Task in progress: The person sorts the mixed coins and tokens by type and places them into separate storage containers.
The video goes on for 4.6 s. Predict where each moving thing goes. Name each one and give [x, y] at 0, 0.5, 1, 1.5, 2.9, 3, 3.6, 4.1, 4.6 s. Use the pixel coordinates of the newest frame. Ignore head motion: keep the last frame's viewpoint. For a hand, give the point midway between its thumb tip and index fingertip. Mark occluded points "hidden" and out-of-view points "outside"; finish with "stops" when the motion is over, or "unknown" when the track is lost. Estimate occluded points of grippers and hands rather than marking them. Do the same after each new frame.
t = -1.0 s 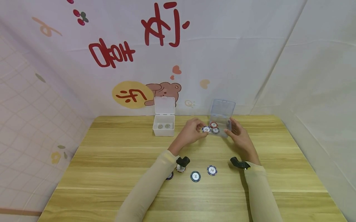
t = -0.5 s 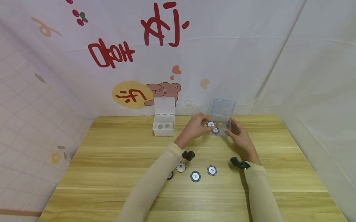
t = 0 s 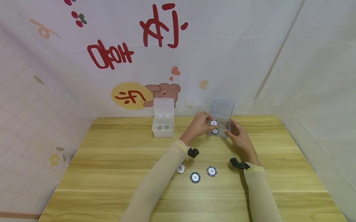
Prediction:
blue and white poker chip: [214, 123] [213, 131] stops
left hand: [216, 125] [215, 121] [212, 118] [207, 120] [185, 136] [184, 138] [176, 156] [171, 171] [170, 177]

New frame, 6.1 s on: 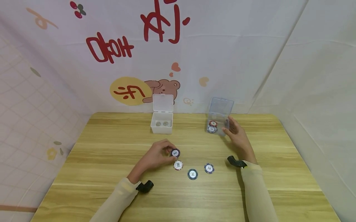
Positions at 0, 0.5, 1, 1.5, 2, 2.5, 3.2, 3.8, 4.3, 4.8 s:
dark purple poker chip: [175, 153] [182, 146] [189, 140] [196, 134] [202, 130] [207, 127] [213, 123] [217, 122] [218, 131] [218, 131]
left hand: [177, 156] [183, 148] [191, 142] [198, 136] [204, 132] [209, 128] [215, 123] [219, 122] [220, 121] [217, 119]

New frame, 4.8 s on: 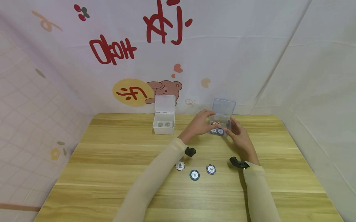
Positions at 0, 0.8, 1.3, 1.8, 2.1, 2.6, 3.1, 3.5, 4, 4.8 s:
left hand: [219, 120] [211, 119] [204, 125] [198, 133] [195, 138] [188, 150] [185, 163] [182, 168] stops

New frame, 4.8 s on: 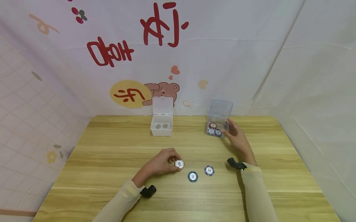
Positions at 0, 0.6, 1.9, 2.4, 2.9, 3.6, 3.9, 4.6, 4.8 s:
white poker chip: [179, 164] [183, 157] [194, 140] [200, 133] [206, 128] [213, 125] [214, 123] [218, 121] [218, 123]
left hand: [181, 167] [184, 159] [196, 142] [202, 136] [208, 131] [216, 126] [217, 124] [219, 122] [220, 120]

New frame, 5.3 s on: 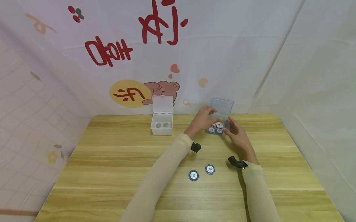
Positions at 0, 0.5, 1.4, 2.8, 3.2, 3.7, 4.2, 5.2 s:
left hand: [220, 116] [216, 115] [209, 121] [198, 149] [196, 158] [196, 172] [196, 178] [195, 177]

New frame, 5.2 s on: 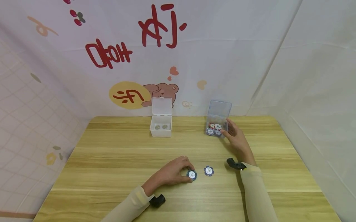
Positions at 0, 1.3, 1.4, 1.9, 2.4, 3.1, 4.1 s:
dark green poker chip: [192, 175] [194, 160] [195, 159] [197, 151] [200, 143] [206, 133] [210, 126]
left hand: [193, 178] [196, 163] [197, 161] [200, 153] [202, 145] [208, 135] [212, 127]

